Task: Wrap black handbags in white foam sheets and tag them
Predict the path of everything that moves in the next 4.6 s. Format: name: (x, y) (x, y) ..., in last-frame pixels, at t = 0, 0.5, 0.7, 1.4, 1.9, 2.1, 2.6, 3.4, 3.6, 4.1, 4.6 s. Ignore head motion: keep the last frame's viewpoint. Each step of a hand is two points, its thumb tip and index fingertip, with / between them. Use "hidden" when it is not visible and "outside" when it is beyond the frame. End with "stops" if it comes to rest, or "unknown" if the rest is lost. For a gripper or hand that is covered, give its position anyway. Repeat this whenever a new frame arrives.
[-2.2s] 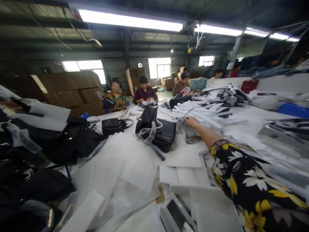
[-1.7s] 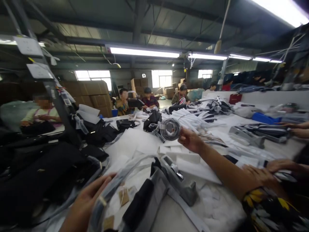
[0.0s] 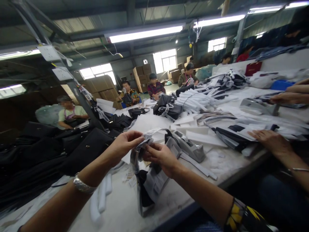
black handbag with foam under its flap: (152, 180) (159, 179) (159, 176) (163, 173) (162, 179) (163, 179) (161, 180) (156, 187) (156, 186) (158, 184) (159, 187)
coiled strap in clear plastic: (144, 147) (147, 152) (146, 146) (150, 147) (153, 147) (155, 146) (155, 142) (154, 143) (153, 144) (157, 142) (156, 144)
strip of tape: hidden hidden hidden hidden (180, 152) (168, 154) (168, 154) (150, 146) (139, 144) (150, 147) (149, 147)
left hand: (147, 137)/(146, 137) (147, 139)/(147, 144) (146, 136)/(145, 139) (150, 141)/(145, 143) (151, 140)/(148, 144) (154, 140)/(151, 145) (155, 142)/(151, 144) (150, 144)/(132, 136) (150, 145)/(135, 136) (154, 147)/(145, 137) (151, 148)/(150, 143)
right hand: (146, 145)/(142, 148) (147, 148)/(147, 149) (175, 153)/(174, 153) (197, 164)/(193, 167) (190, 159)/(186, 158) (180, 159)/(177, 160) (159, 140)/(155, 151) (155, 144)/(154, 152) (163, 144)/(156, 150) (157, 149)/(153, 152) (155, 149)/(153, 151)

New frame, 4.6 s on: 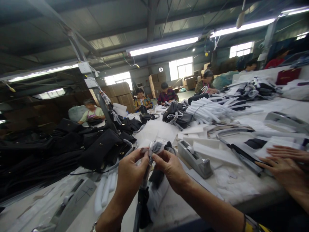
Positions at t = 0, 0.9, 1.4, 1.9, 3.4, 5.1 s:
black handbag with foam under its flap: (152, 190) (155, 189) (157, 182) (157, 184) (153, 191) (168, 187)
coiled strap in clear plastic: (155, 150) (156, 148) (148, 154) (149, 153) (161, 153) (173, 143)
strip of tape: (149, 152) (150, 153) (147, 153) (148, 153) (156, 157) hidden
left hand: (149, 153)/(150, 148) (153, 159)/(148, 147) (149, 154)/(146, 151) (150, 155)/(147, 150) (157, 161)/(157, 154) (135, 172)/(134, 172)
right hand: (153, 154)/(152, 157) (154, 154)/(151, 157) (196, 151)/(198, 154) (205, 148)/(203, 154) (158, 158)/(164, 165) (177, 157)/(178, 146)

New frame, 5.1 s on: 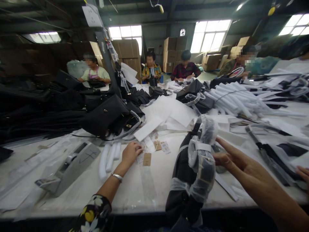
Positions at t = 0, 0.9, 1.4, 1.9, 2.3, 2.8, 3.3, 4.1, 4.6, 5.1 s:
black handbag with foam under its flap: (188, 180) (189, 204) (189, 204) (189, 204) (191, 208) (190, 212) (194, 226) outside (195, 227) (187, 225)
paper hang tag with string: (147, 159) (172, 135) (283, 186) (266, 222) (226, 204) (229, 209) (221, 198) (198, 201) (190, 208) (186, 217)
left hand: (142, 148)/(141, 148) (168, 100)/(166, 99) (292, 122)/(261, 111) (193, 165)/(188, 164) (204, 189)/(197, 187) (170, 174)/(167, 179) (186, 192)/(181, 167) (200, 201)/(187, 167) (193, 209)/(180, 176) (188, 231)/(179, 217)
right hand: (219, 156)/(213, 138) (182, 145)/(178, 112) (246, 182)/(219, 154) (258, 211)/(229, 192) (219, 196)/(202, 188) (229, 215)/(222, 208) (215, 208)/(213, 200) (203, 200)/(189, 171) (208, 206)/(211, 163) (201, 186)/(193, 182)

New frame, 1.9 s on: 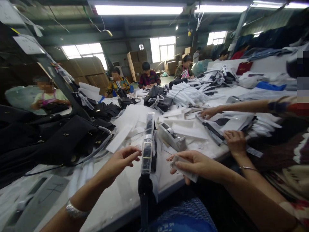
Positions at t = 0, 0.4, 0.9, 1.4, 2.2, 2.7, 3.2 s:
black handbag with foam under its flap: (147, 184) (147, 184) (144, 187) (141, 193) (139, 199) (139, 192) (144, 198)
paper hang tag with string: (185, 168) (167, 170) (168, 172) (158, 166) (143, 175) (135, 182) (142, 193)
left hand: (141, 152)/(143, 153) (151, 166)/(152, 167) (127, 166)/(127, 171) (135, 172)/(135, 157) (144, 174)/(137, 155) (140, 182)/(127, 163) (142, 201)/(135, 194)
right hand: (175, 163)/(167, 161) (157, 165)/(152, 166) (166, 175)/(164, 173) (150, 173)/(150, 169) (146, 172)/(127, 155) (145, 174)/(142, 144) (144, 164)/(144, 164)

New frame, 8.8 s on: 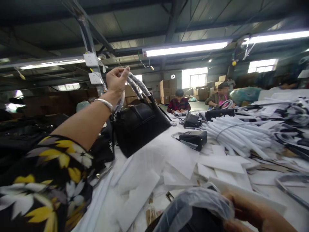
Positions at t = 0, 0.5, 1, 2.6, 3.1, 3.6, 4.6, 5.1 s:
left hand: (128, 70)/(127, 75) (147, 132)/(146, 131) outside/(145, 225) outside unknown

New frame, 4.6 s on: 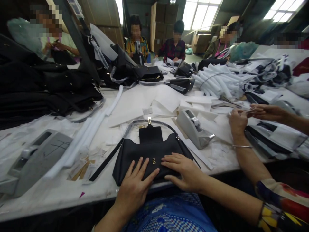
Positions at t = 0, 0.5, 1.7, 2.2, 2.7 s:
white foam sheet: (167, 100) (167, 100) (162, 98) (161, 93) (146, 117)
right hand: (166, 174)/(161, 164) (151, 160)/(157, 163) (164, 97)/(166, 93) (180, 98)/(175, 89) (187, 131)/(176, 101)

